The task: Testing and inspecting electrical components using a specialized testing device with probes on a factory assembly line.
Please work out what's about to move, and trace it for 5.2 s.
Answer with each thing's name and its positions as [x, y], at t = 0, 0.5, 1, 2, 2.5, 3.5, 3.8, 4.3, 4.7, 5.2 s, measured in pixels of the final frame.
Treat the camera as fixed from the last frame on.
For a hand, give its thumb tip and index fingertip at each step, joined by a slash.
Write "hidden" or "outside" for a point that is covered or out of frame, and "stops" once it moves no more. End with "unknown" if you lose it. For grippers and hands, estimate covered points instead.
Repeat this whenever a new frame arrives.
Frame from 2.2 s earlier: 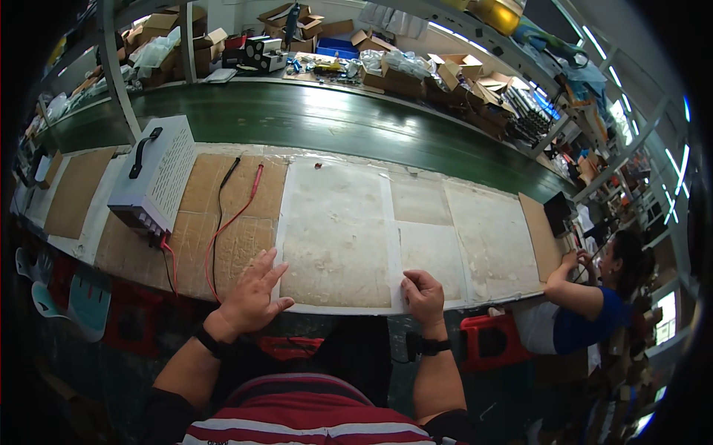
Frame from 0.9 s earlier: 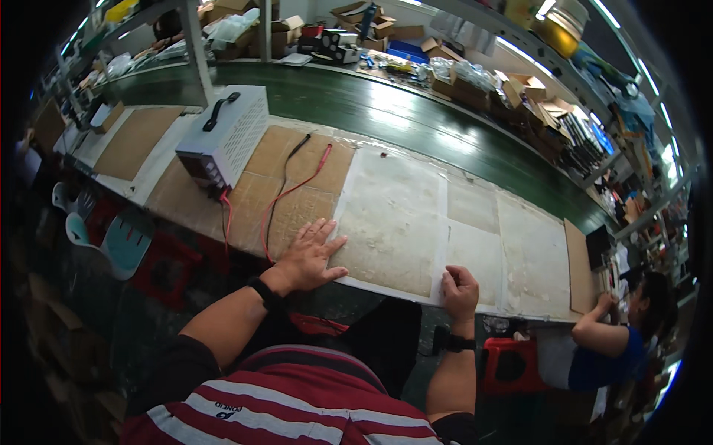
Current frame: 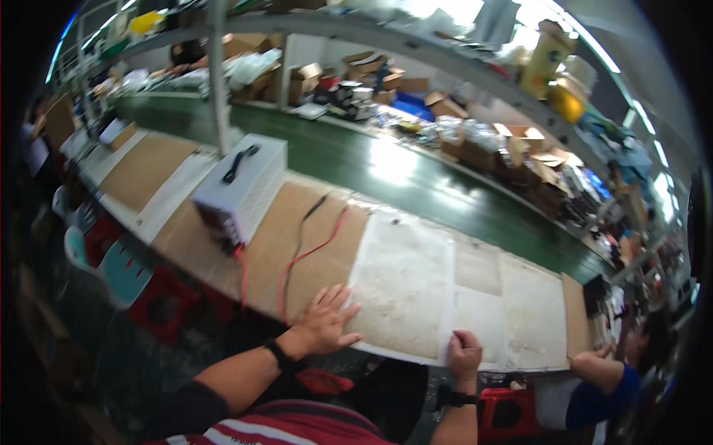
left hand: [358, 338]/[357, 304] [352, 336]/[350, 307] [332, 308]/[336, 303] [339, 318]/[346, 316] [345, 319]/[345, 318] [209, 403]/[218, 409] [220, 421]/[224, 426] [259, 422]/[272, 427] [269, 436]/outside outside

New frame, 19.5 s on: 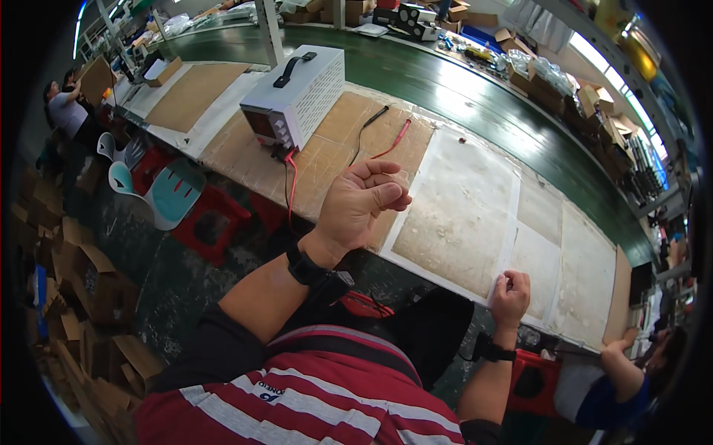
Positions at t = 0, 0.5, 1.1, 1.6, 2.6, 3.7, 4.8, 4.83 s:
left hand: [391, 185]/[395, 166] [306, 180]/[318, 184] [402, 252]/[405, 255] [401, 245]/[409, 255] [232, 206]/[236, 200] [229, 262]/[230, 257] [223, 247]/[220, 248] [224, 248]/[221, 247]
right hand: [503, 276]/[506, 276] [500, 276]/[502, 276] [407, 264]/[410, 253] [414, 268]/[416, 262] [475, 371]/[468, 380] [496, 339]/[491, 342] [503, 268]/[496, 283] [504, 268]/[497, 284]

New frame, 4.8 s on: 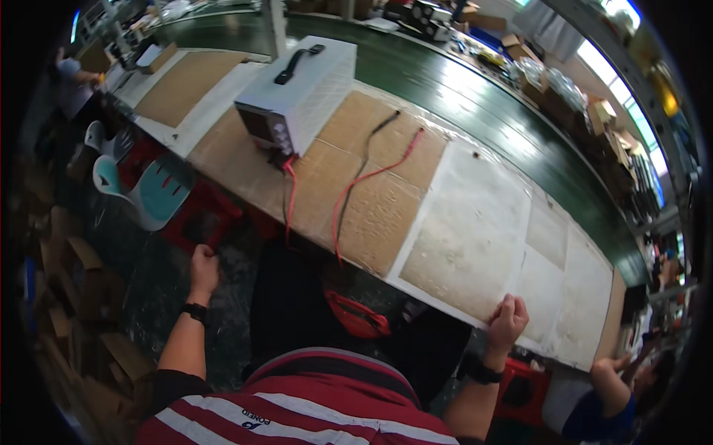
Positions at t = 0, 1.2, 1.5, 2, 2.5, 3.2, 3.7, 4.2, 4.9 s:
left hand: [214, 255]/[211, 254] [230, 233]/[231, 234] [234, 230]/[233, 225] [232, 227]/[231, 223] unknown

